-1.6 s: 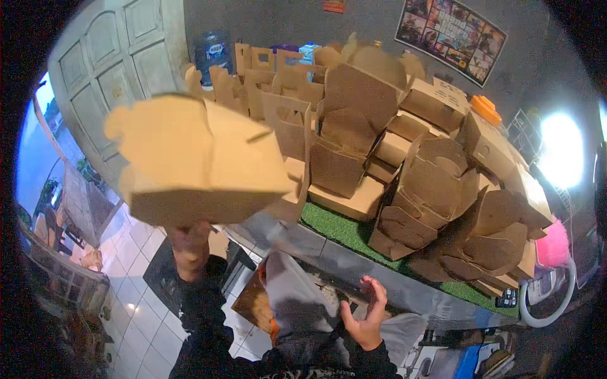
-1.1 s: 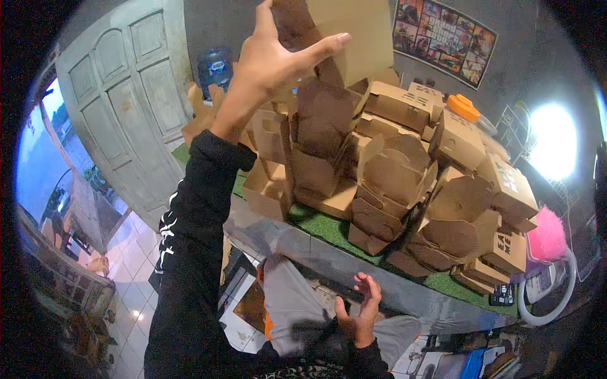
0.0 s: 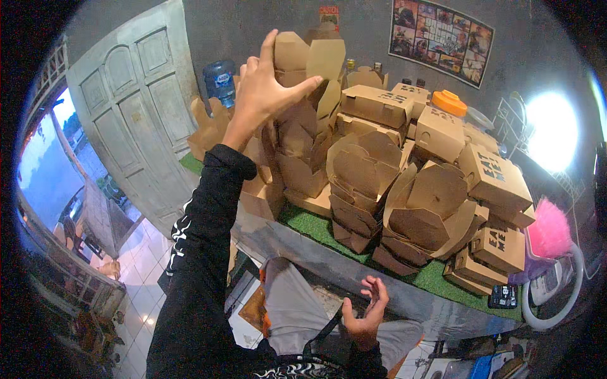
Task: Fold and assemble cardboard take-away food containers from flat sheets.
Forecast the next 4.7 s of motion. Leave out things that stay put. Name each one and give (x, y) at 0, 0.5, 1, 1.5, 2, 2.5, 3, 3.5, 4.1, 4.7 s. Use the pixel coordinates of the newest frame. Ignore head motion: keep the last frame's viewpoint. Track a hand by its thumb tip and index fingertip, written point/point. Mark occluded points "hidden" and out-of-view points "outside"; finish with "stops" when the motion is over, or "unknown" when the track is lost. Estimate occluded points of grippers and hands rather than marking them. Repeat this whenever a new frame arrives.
assembled brown cardboard take-away box: (309, 70) (305, 84) stops
brown cardboard take-away box blank: hidden hidden hidden (217, 262) (217, 262) (214, 261) (188, 252) (259, 296) (296, 307) (300, 300)
left hand: (318, 82)/(275, 34) (322, 92)/(271, 41) (218, 166)/(184, 155) (238, 276)/(223, 279) (242, 282)/(226, 275) (225, 275)/(224, 276) (190, 267)/(184, 260) (260, 322)/(273, 312) (279, 287)/(308, 300) (240, 278)/(284, 291)

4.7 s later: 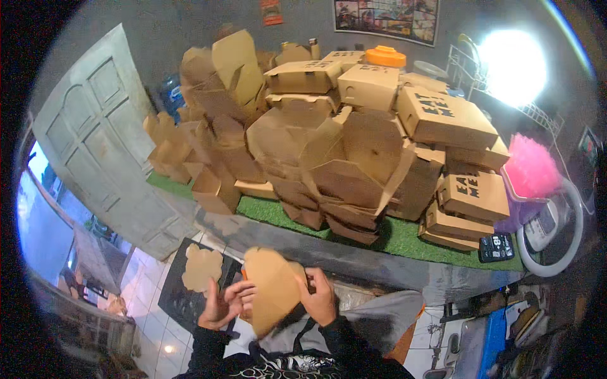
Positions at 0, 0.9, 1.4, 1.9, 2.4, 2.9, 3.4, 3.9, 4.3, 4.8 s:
brown cardboard take-away box blank: (273, 289) (243, 286) (246, 280) (247, 285) (249, 284) (248, 287) (251, 285) (256, 283) (261, 281) (261, 295)
left hand: (209, 277)/(256, 282) (237, 295)/(242, 279) (240, 289)/(249, 280) (244, 292)/(253, 280) (247, 291)/(254, 280) (245, 288)/(252, 272) (243, 273)/(249, 265) (245, 281)/(253, 271) (253, 287)/(259, 280) (246, 285)/(258, 279)
right hand: (297, 279)/(304, 273) (273, 280)/(268, 275) (280, 288)/(266, 282) (274, 299)/(260, 286) (280, 293)/(267, 283) (271, 305)/(262, 283) (265, 317)/(256, 287) (265, 321)/(258, 287) (269, 313)/(266, 282) (275, 319)/(269, 295)

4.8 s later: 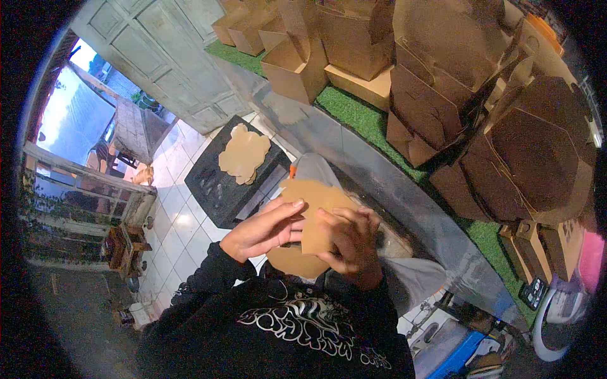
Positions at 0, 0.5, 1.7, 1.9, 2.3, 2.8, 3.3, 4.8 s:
brown cardboard take-away box blank: (313, 223) (314, 223) (325, 218) (322, 217) (324, 216) (322, 207) (310, 191) (326, 202)
left hand: (298, 203)/(314, 197) (293, 218)/(311, 194) (308, 233)/(322, 203) (304, 235)/(317, 204) (305, 230)/(320, 201) (258, 203)/(291, 190) (214, 204)/(254, 177) (309, 229)/(299, 215)
right hand: (314, 254)/(321, 223) (319, 263)/(327, 252) (347, 239)/(366, 238) (342, 241)/(363, 239) (348, 230)/(379, 211) (327, 245)/(358, 189) (367, 193)/(338, 184) (337, 218)/(361, 188)

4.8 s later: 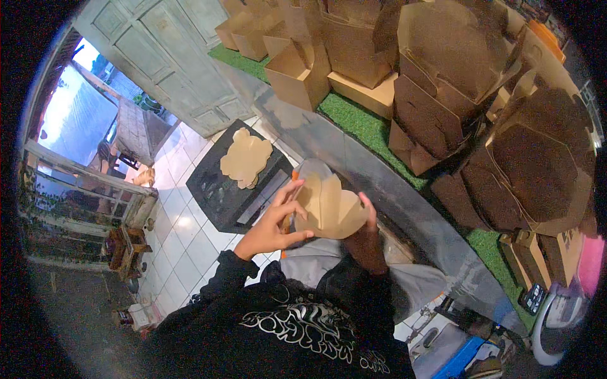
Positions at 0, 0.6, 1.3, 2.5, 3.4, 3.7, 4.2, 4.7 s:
brown cardboard take-away box blank: (328, 208) (316, 212) (343, 200) (331, 221) (330, 225) (329, 227) (331, 228) (335, 230)
left hand: (310, 236)/(301, 221) (294, 242)/(286, 232) (319, 222)/(316, 200) (322, 234)/(326, 216) (320, 239)/(324, 224) (316, 231)/(319, 203) (322, 239)/(321, 180) (330, 236)/(339, 184)
right hand: (339, 224)/(363, 195) (340, 248)/(344, 232) (350, 228)/(363, 221) (349, 232)/(361, 223) (346, 235)/(355, 226) (344, 235)/(350, 229) (352, 235)/(363, 227) (354, 246)/(356, 240)

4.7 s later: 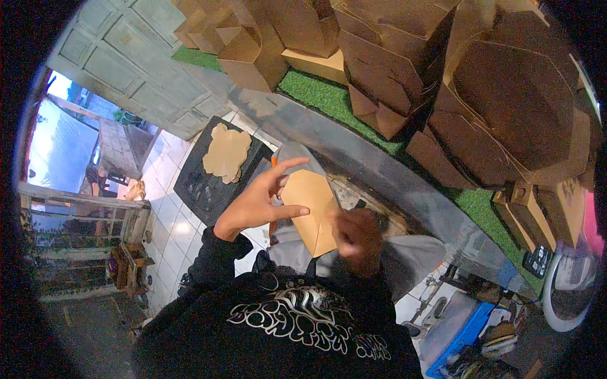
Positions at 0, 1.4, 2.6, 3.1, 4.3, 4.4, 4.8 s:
brown cardboard take-away box blank: (312, 209) (314, 213) (311, 197) (326, 210) hidden hidden outside
left hand: (307, 217)/(309, 161) (314, 210)/(316, 170) (285, 230)/(279, 183) (275, 261)/(298, 165) (394, 42)/outside (393, 39)/outside (396, 38)/outside
right hand: (335, 224)/(336, 217) (334, 237)/(325, 229) (352, 211)/(347, 196) (329, 279)/(377, 227) unknown

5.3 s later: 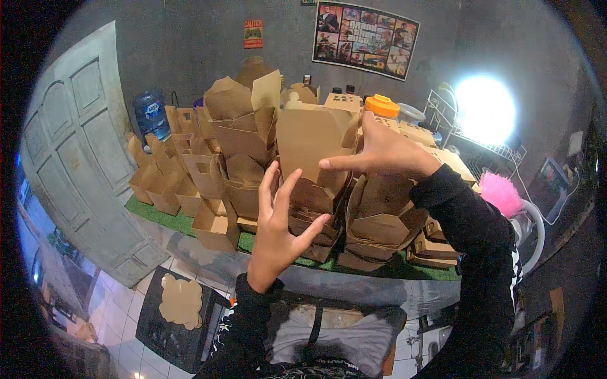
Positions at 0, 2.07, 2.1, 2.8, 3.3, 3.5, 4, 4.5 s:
flat die-cut brown cardboard sheet: (181, 301) (181, 301) (181, 301) (182, 301) (177, 297) (169, 295) (156, 296) (249, 327)
left hand: (323, 216)/(300, 170) (218, 314)/(205, 313) (217, 315)/(204, 315) (208, 321)/(202, 321) (191, 314)/(189, 315) (175, 315)/(173, 312) (162, 315)/(161, 310) (248, 336)/(256, 319)
right hand: (329, 172)/(355, 124) (325, 333)/(311, 322) (319, 333)/(309, 324) (308, 329)/(311, 327) (309, 331)/(309, 327) (310, 332)/(310, 328) (310, 337)/(306, 329) (276, 331)/(275, 309)

